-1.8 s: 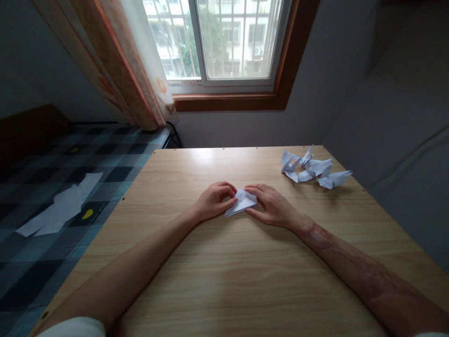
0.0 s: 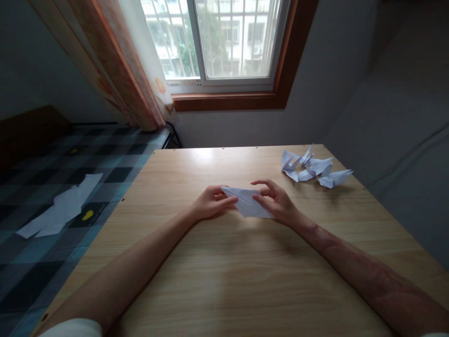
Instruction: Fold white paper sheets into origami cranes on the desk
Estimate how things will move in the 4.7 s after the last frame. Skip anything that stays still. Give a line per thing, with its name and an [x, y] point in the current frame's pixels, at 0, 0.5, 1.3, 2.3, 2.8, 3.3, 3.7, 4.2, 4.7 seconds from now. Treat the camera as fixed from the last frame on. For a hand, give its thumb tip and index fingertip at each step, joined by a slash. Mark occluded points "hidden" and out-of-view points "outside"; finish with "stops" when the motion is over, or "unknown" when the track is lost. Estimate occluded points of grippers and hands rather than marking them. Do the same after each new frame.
left hand: [238, 199]/[238, 199] [236, 197]/[235, 193] [245, 218]/[242, 210] [241, 205]/[242, 205] [239, 200]/[236, 203] [238, 202]/[247, 204] [235, 209]/[249, 205] [237, 221]/[255, 207] [239, 207]/[242, 203]
right hand: [254, 195]/[251, 186] [250, 200]/[247, 198] [251, 217]/[246, 207] [251, 202]/[247, 203] [251, 201]/[249, 196] [255, 200]/[252, 203] [257, 201]/[252, 203] [256, 201]/[253, 202] [254, 203]/[244, 190]

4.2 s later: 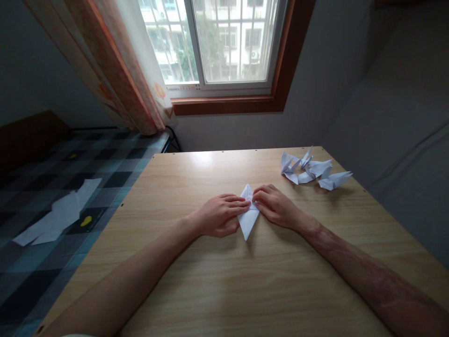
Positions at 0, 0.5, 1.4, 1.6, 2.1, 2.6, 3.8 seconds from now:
left hand: [238, 225]/[256, 210] [240, 211]/[243, 206] [233, 208]/[242, 210] [228, 206]/[238, 210] [238, 212]/[237, 208] [236, 213]/[250, 198] [246, 219]/[242, 211]
right hand: [257, 204]/[253, 205] [255, 206]/[244, 193] [251, 210]/[252, 205] [255, 205]/[257, 211] [253, 211]/[249, 210] [254, 205]/[250, 202] [254, 221]/[246, 193]

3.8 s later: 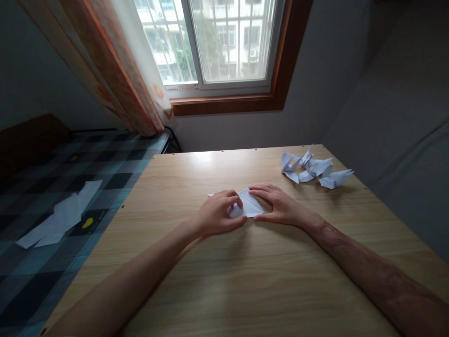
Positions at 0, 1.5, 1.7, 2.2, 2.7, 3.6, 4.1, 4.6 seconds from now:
white folded origami paper: [246, 205] [241, 198] [239, 197] [236, 198] [236, 198] [235, 196] [236, 198] [233, 203]
left hand: [247, 219]/[243, 212] [235, 207]/[232, 210] [233, 205]/[228, 208] [230, 204]/[231, 198] [227, 198]/[222, 196] [226, 192]/[221, 196] [234, 199]/[227, 196] [226, 195]/[226, 197]
right hand: [255, 221]/[247, 193] [251, 216]/[251, 202] [252, 217]/[243, 202] [251, 223]/[239, 210] [249, 213]/[241, 213] [245, 222]/[242, 218] [241, 224]/[232, 199] [239, 224]/[232, 205]

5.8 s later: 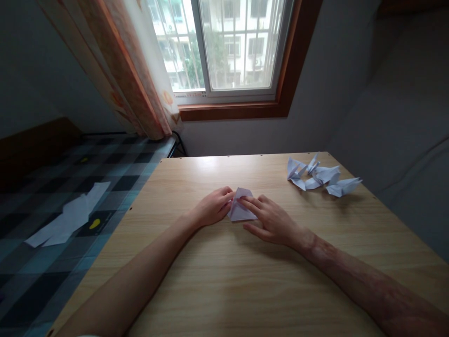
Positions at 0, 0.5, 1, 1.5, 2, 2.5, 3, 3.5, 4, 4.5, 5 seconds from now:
left hand: [233, 204]/[241, 200] [232, 200]/[239, 198] [228, 197]/[234, 189] [229, 192]/[232, 191] unknown
right hand: [245, 226]/[237, 200] [245, 227]/[233, 204] [246, 224]/[234, 212] [251, 219]/[240, 215] [243, 230]/[239, 219] [242, 237]/[230, 214] [243, 240]/[231, 216] [246, 237]/[240, 222] [251, 222]/[239, 219] [250, 222]/[244, 224] [251, 227]/[241, 227]

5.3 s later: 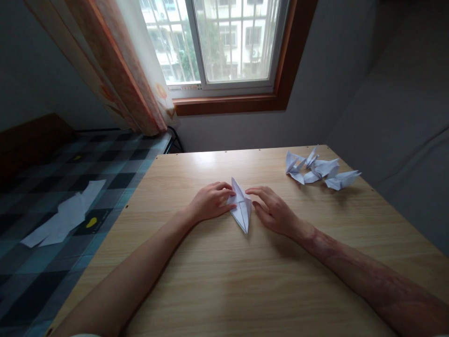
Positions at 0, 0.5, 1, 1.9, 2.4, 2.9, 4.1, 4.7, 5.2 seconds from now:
left hand: [236, 207]/[238, 197] [241, 220]/[239, 200] [240, 217]/[239, 200] [241, 212]/[242, 188] [241, 213]/[243, 187] [241, 213]/[245, 188] [243, 214]/[248, 205] [245, 218]/[253, 206] [245, 218]/[252, 206]
right hand: [255, 205]/[243, 197] [247, 212]/[237, 204] [247, 213]/[240, 195] [246, 204]/[241, 186] [245, 207]/[238, 187] [244, 208]/[237, 187] [252, 193]/[247, 189] [251, 193]/[250, 188] [252, 187]/[255, 187]

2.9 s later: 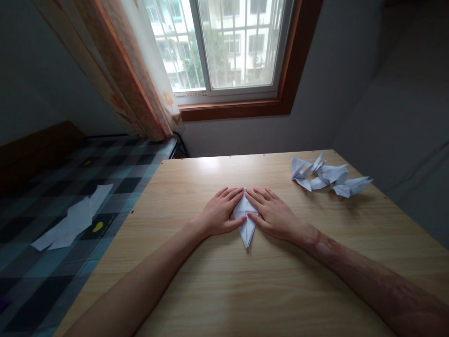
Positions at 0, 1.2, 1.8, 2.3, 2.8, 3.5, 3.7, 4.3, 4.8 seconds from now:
white folded origami paper: [245, 215] [244, 215] [245, 215] [245, 216] [246, 216] [246, 216] [244, 216] [243, 210] [239, 204]
left hand: [246, 220]/[250, 194] [248, 221]/[253, 212] [250, 225]/[258, 213] [250, 225]/[258, 213] [248, 227]/[255, 214] [248, 227]/[255, 217] [247, 225]/[254, 214] [243, 222]/[251, 213] [235, 223]/[241, 215]
right hand: [249, 214]/[242, 193] [257, 199]/[252, 194] [257, 199]/[255, 194] [257, 193]/[260, 193] [260, 189]/[259, 192] [262, 194]/[253, 194] [260, 201]/[247, 196] [261, 199]/[250, 193] [256, 202]/[252, 200]

